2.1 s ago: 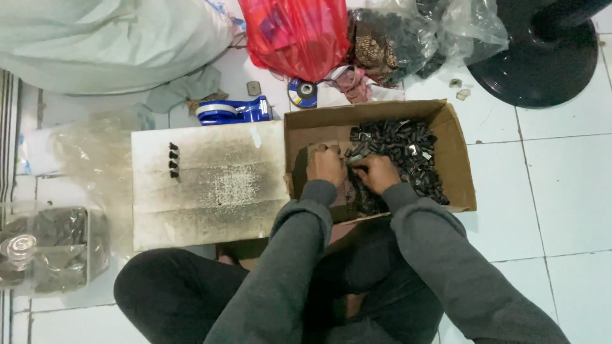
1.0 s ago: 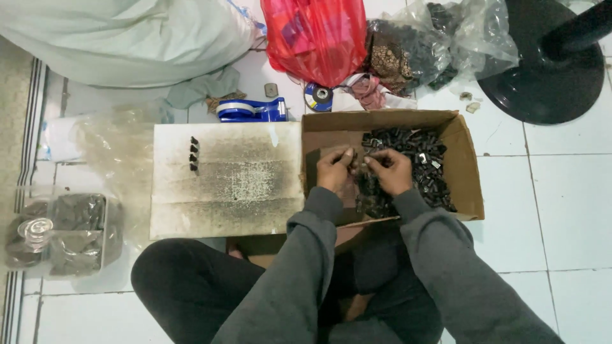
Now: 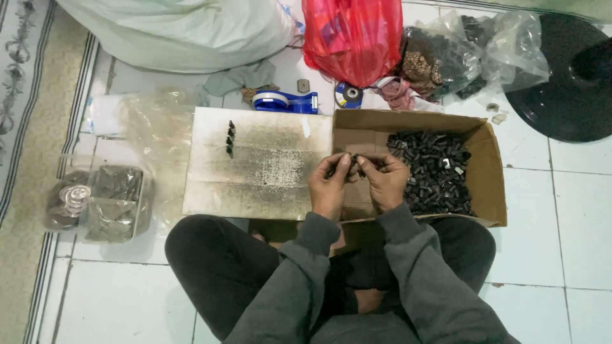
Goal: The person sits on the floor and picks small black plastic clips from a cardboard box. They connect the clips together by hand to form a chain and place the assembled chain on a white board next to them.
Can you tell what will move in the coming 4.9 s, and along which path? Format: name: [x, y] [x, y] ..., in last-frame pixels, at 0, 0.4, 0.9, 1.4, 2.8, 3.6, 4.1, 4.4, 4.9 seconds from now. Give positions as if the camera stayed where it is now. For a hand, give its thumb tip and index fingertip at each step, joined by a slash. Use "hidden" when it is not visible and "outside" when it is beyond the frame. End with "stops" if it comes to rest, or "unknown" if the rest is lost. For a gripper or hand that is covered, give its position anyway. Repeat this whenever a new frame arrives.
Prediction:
small black plastic clip: [353, 160] [334, 168] [331, 174] [333, 179] [242, 161] [238, 158] [232, 155] stops
left hand: [347, 158]/[348, 157] [328, 167]/[325, 164] [324, 172]/[322, 169] [330, 175]/[329, 174] [228, 165]/[208, 157] [231, 162]/[218, 156] [252, 156]/[243, 146] [353, 164]/[352, 157] [386, 171]/[379, 162]
right hand: [359, 156]/[363, 155] [340, 169]/[345, 163] [339, 174]/[341, 168] [338, 181]/[338, 174] [262, 174]/[261, 169] [255, 175]/[249, 169] [275, 172]/[274, 164] [378, 158]/[378, 151] [411, 171]/[412, 167]

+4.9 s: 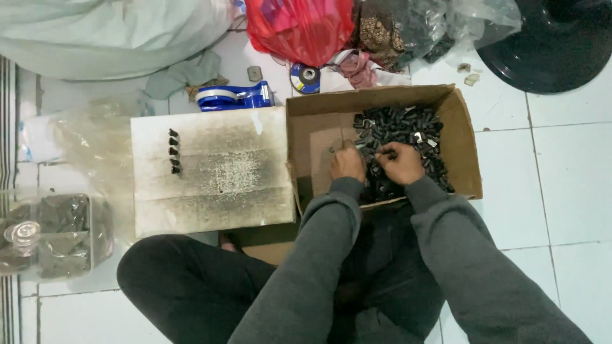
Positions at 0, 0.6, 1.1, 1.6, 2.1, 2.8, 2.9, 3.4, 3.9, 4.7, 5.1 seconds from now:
small black plastic clip: hidden [314, 150] [333, 151] [280, 193] [271, 195] [283, 190] [282, 189] [207, 200] [184, 174] stops
left hand: [356, 156]/[348, 147] [321, 152]/[315, 149] [341, 154]/[332, 147] [280, 200]/[276, 190] [263, 200]/[262, 193] [274, 195]/[274, 187] [274, 196]/[274, 188] [201, 209]/[183, 189] [189, 189]/[152, 177] [182, 191]/[149, 178] [177, 191]/[148, 179]
right hand: [381, 153]/[382, 148] [347, 151]/[346, 146] [343, 157]/[345, 151] [306, 180]/[309, 169] [280, 192]/[283, 184] [291, 191]/[290, 179] [291, 192]/[290, 180] [220, 203]/[217, 187] [201, 191]/[199, 166] [187, 192]/[198, 164] [190, 192]/[198, 165]

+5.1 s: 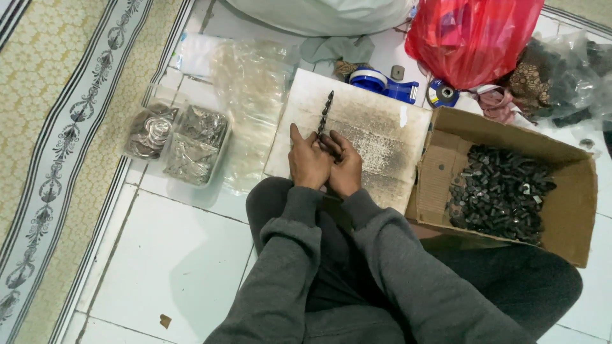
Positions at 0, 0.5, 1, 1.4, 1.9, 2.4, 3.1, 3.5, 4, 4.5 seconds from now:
small black plastic clip: hidden hidden hidden hidden hidden [448, 167] [442, 169] [461, 163] [444, 171] [432, 184]
left hand: [314, 146]/[289, 125] [320, 147]/[302, 120] [458, 184]/[454, 179] [457, 172]/[456, 172] [450, 178]/[446, 167] [455, 169]/[451, 163] [448, 170]/[445, 165] [460, 165]/[459, 161] [439, 174]/[443, 165] [431, 187]/[434, 175]
right hand: [319, 152]/[333, 130] [333, 156]/[346, 133] [476, 174]/[478, 165] [482, 189]/[481, 184] [464, 184]/[463, 177] [476, 179]/[479, 176] [431, 173]/[431, 165] [471, 164]/[474, 158] [448, 175]/[450, 169] [435, 186]/[440, 180]

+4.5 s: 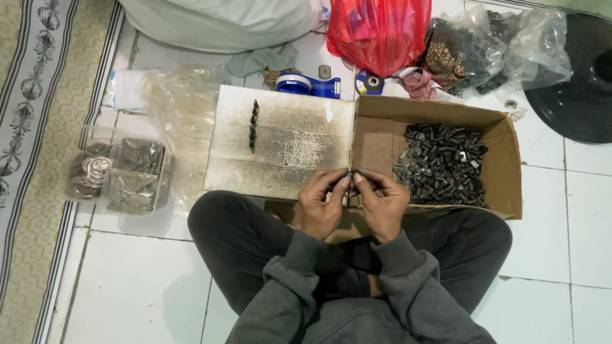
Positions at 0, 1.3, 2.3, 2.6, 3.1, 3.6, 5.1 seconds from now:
small black plastic clip: [350, 174] [341, 178] [257, 153] [254, 152] [258, 147] stops
left hand: [345, 177]/[346, 165] [335, 181]/[335, 174] [247, 157]/[228, 143] [245, 159]/[226, 145] [248, 158]/[228, 145] [253, 158]/[231, 140] [418, 176]/[414, 178]
right hand: [357, 175]/[361, 169] [347, 184]/[349, 177] [274, 164]/[279, 164] [262, 166]/[269, 168] [267, 167]/[278, 169] [270, 164]/[273, 163] [430, 173]/[429, 168]

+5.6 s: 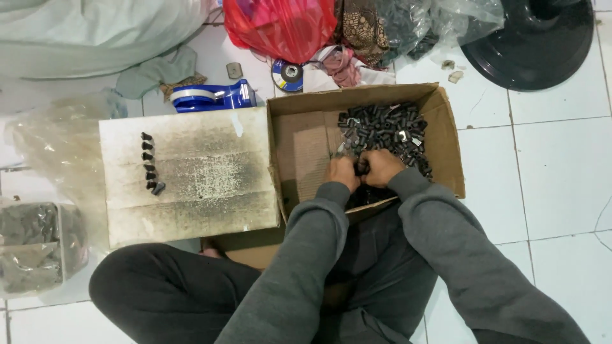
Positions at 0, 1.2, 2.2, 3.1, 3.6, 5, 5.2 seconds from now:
small black plastic clip: hidden [323, 149] [250, 176] [167, 155] [158, 137] stops
left hand: [355, 172]/[354, 171] [322, 148]/[317, 150] [241, 175]/[245, 169] [163, 166]/[169, 153] [200, 152]/[187, 142] [342, 172]/[341, 166] [355, 166]/[356, 166]
right hand: [360, 177]/[359, 165] [330, 145]/[329, 141] [261, 168]/[260, 166] [190, 145]/[188, 121] [193, 138]/[187, 104] [373, 134]/[374, 127] [376, 141]/[379, 135]

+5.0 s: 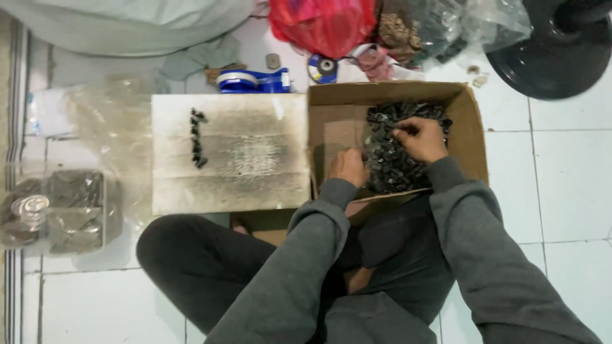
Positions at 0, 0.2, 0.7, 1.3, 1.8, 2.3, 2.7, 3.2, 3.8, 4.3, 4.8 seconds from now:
small black plastic clip: hidden hidden hidden [342, 147] [327, 142] [297, 173] [298, 175] [299, 166] [305, 174] stops
left hand: [364, 165]/[362, 160] [376, 160]/[376, 161] [378, 157]/[380, 149] [344, 155]/[340, 145] [330, 150]/[323, 140] [288, 183]/[284, 169] [286, 184]/[285, 174] [293, 172]/[291, 164] [305, 179]/[303, 169] stops
right hand: [396, 130]/[397, 123] [398, 137]/[401, 132] [398, 138]/[398, 134] [367, 155]/[364, 148] [356, 141]/[361, 133] [312, 172]/[314, 161] [311, 174]/[316, 164] [306, 167]/[309, 160] [310, 179]/[308, 172] [311, 169]/[311, 166] [308, 174]/[306, 167]

